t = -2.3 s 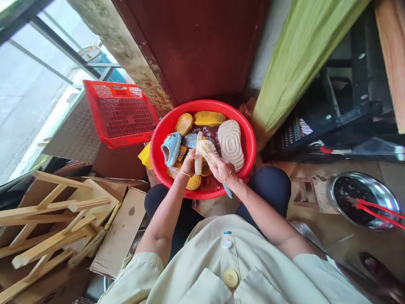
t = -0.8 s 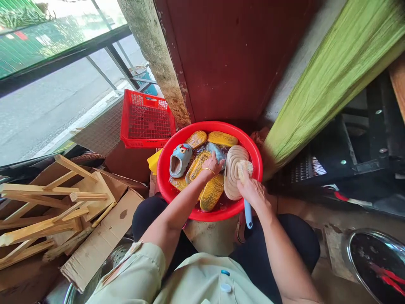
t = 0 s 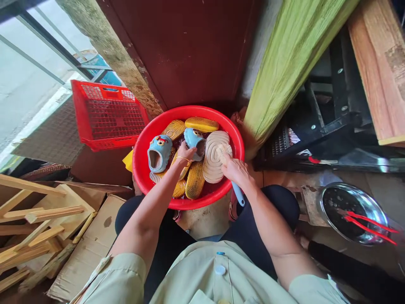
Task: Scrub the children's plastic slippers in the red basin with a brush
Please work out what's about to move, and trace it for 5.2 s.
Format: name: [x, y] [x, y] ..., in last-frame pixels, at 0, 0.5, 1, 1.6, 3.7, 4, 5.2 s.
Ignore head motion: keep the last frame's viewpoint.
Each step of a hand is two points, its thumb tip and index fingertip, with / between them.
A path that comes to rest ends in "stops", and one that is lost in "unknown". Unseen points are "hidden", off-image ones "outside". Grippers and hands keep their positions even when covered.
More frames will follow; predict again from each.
scrub brush with blue handle: [232, 176] [212, 172] [204, 174] [201, 177] [200, 179] [224, 167] [211, 177]
light blue cartoon slipper: [186, 148] [180, 153] [180, 152] [182, 158] [169, 164] [157, 156] [165, 161]
right hand: [225, 166]/[223, 155] [208, 163]/[208, 150] [198, 162]/[199, 149] [192, 178]/[188, 165] [197, 174]/[196, 161] [217, 159]/[221, 145] [201, 172]/[204, 157]

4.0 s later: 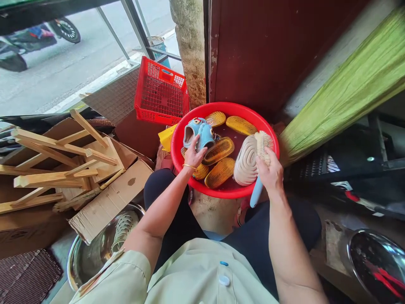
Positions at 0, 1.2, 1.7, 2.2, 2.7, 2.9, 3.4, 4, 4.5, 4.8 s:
scrub brush with blue handle: [261, 167] [245, 173] [245, 173] [248, 180] [240, 169] [234, 169] [231, 187] [245, 177] [266, 165] [258, 164]
light blue cartoon slipper: [204, 138] [214, 143] stops
yellow child's slipper: [220, 173] [221, 171] [222, 172] [219, 176] [214, 155] [214, 156] [213, 151] [224, 149] [223, 157] [218, 166]
left hand: [206, 149]/[199, 137] [219, 183]/[225, 166] [220, 185]/[225, 167] [210, 181]/[219, 169] [212, 158]/[215, 153] [210, 156]/[215, 156] [204, 150]/[215, 152] [218, 162]/[214, 146] [220, 168]/[219, 156] [219, 127]/[218, 121]
right hand: [259, 157]/[263, 146] [240, 164]/[243, 153] [240, 164]/[242, 153] [242, 167]/[244, 157] [232, 166]/[231, 154] [230, 165]/[229, 154] [228, 173]/[227, 164] [244, 163]/[245, 154] [263, 147]/[262, 140] [252, 151]/[251, 142]

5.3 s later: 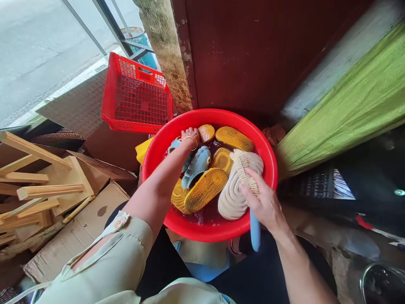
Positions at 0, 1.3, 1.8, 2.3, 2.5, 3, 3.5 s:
scrub brush with blue handle: [251, 198] [216, 198] [213, 216] [223, 211] [248, 202] [252, 220] [258, 213]
yellow slipper with teal insole: [204, 134] hidden [186, 176] [189, 180] [184, 171] [185, 176] [185, 176]
right hand: [244, 186]/[244, 170] [212, 198]/[210, 179] [206, 210]/[205, 190] [220, 191]/[220, 177] [243, 187]/[244, 174] [244, 198]/[243, 186] [256, 188]/[254, 179]

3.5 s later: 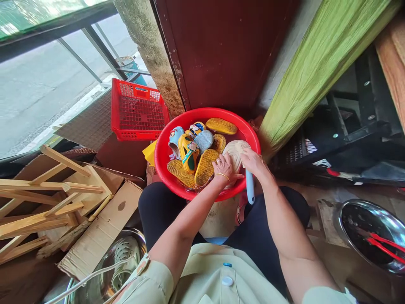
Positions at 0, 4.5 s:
scrub brush with blue handle: [248, 173] [223, 150]
cream white clog: [234, 160] [196, 145]
left hand: [241, 176]/[227, 154] [188, 148]/[202, 147]
right hand: [242, 154]/[241, 150] [215, 147]/[216, 137]

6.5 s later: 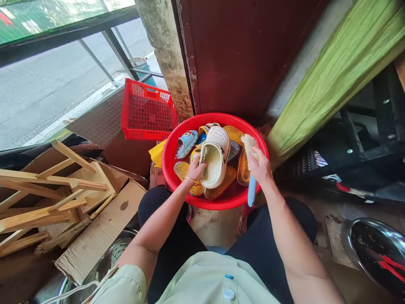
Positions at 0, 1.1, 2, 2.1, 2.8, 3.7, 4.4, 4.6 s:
scrub brush with blue handle: [252, 169] [243, 183] [232, 188] [233, 195] [234, 183] [240, 200] [240, 198] [241, 194]
cream white clog: [215, 156] [215, 156] [217, 158] [216, 159] [223, 159] hidden [221, 160] [221, 160]
left hand: [207, 164]/[207, 155] [206, 165]/[207, 154] [213, 158]/[208, 153] [212, 157]/[207, 154] [220, 167]/[219, 157] unknown
right hand: [248, 155]/[249, 148] [235, 164]/[233, 164] [218, 169]/[215, 169] [218, 176]/[214, 174] [228, 165]/[226, 167] [224, 180]/[224, 183] [223, 181]/[220, 179] [226, 176]/[224, 177]

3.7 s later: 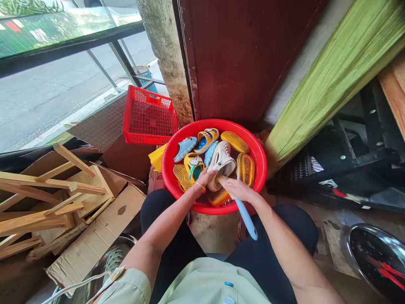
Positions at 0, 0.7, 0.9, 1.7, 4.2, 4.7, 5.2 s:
scrub brush with blue handle: [239, 204] [239, 202] [239, 198] [242, 196] [245, 165] [242, 169] [250, 170]
cream white clog: hidden [220, 164] [219, 164] [221, 164] [227, 142] [218, 143] [187, 148]
right hand: [223, 184]/[222, 187] [222, 185]/[219, 183] [224, 180]/[222, 181] [225, 179]/[225, 182] [246, 159]/[250, 148] [241, 159]/[244, 150] [248, 157]/[255, 151]

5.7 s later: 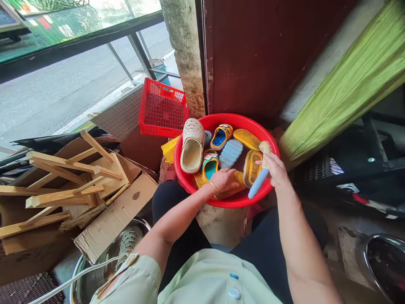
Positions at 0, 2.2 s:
scrub brush with blue handle: [262, 170] [237, 174]
yellow child's slipper: [230, 185] [222, 161]
left hand: [238, 186]/[237, 174] [222, 155]/[224, 152]
right hand: [262, 154]/[264, 152] [231, 171]/[229, 159]

